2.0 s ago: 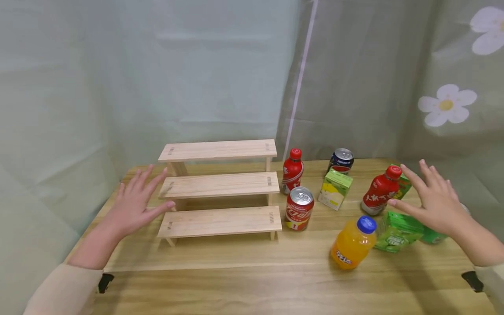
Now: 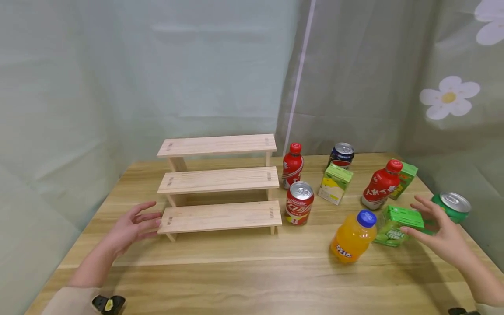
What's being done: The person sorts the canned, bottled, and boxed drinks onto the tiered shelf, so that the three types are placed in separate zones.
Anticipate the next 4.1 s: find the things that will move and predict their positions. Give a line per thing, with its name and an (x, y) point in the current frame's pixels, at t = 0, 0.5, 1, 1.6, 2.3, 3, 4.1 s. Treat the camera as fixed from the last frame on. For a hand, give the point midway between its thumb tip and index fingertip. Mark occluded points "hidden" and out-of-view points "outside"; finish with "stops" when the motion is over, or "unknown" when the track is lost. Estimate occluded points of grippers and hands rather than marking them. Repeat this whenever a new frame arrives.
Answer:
green grape drink carton: (398, 226) (398, 226) (399, 227) (406, 216) (408, 180) (375, 143) (281, 105)
left hand: (149, 211) (152, 219) stops
right hand: (402, 211) (400, 216) (401, 221) (410, 207) (419, 169) (384, 133) (287, 87)

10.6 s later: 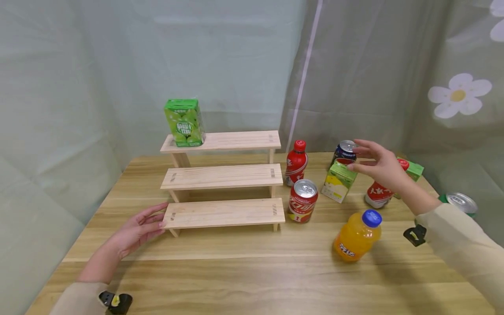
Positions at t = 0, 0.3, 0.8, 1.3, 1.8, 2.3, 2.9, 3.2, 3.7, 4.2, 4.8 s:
pear juice carton: (339, 182) (339, 182) (339, 182) (339, 182) (339, 182) (340, 185) (347, 172) (350, 161) (345, 147) (329, 130) (305, 110)
right hand: (345, 152) (343, 161) (339, 172) (341, 174) (341, 175) (342, 175) (350, 161) (354, 150) (350, 134) (336, 116) (312, 95)

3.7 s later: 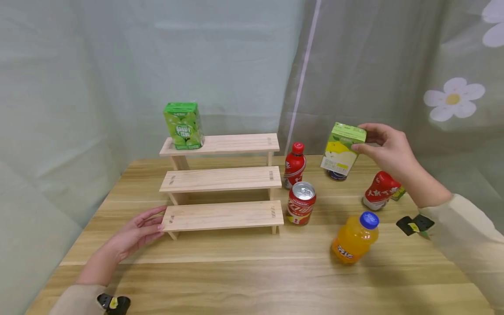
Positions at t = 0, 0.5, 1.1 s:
pear juice carton: (343, 150) (327, 133) (303, 114)
right hand: (347, 137) (333, 119) (310, 99)

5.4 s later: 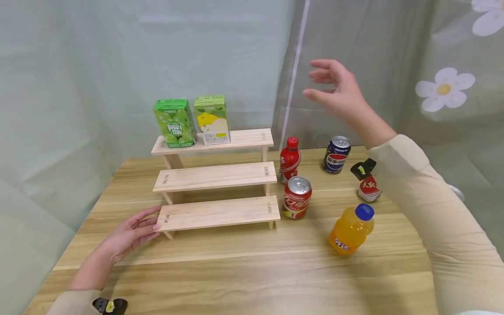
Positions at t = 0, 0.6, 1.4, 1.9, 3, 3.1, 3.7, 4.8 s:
green chrysanthemum tea carton: hidden (401, 170) (401, 170) (401, 170) (399, 169) (399, 169) (398, 168) (398, 133)

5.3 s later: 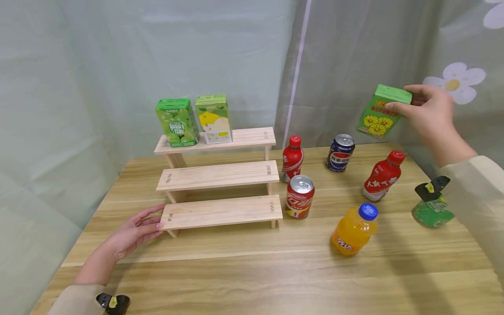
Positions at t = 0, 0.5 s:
green chrysanthemum tea carton: (383, 111) (347, 98)
right hand: (386, 95) (349, 80)

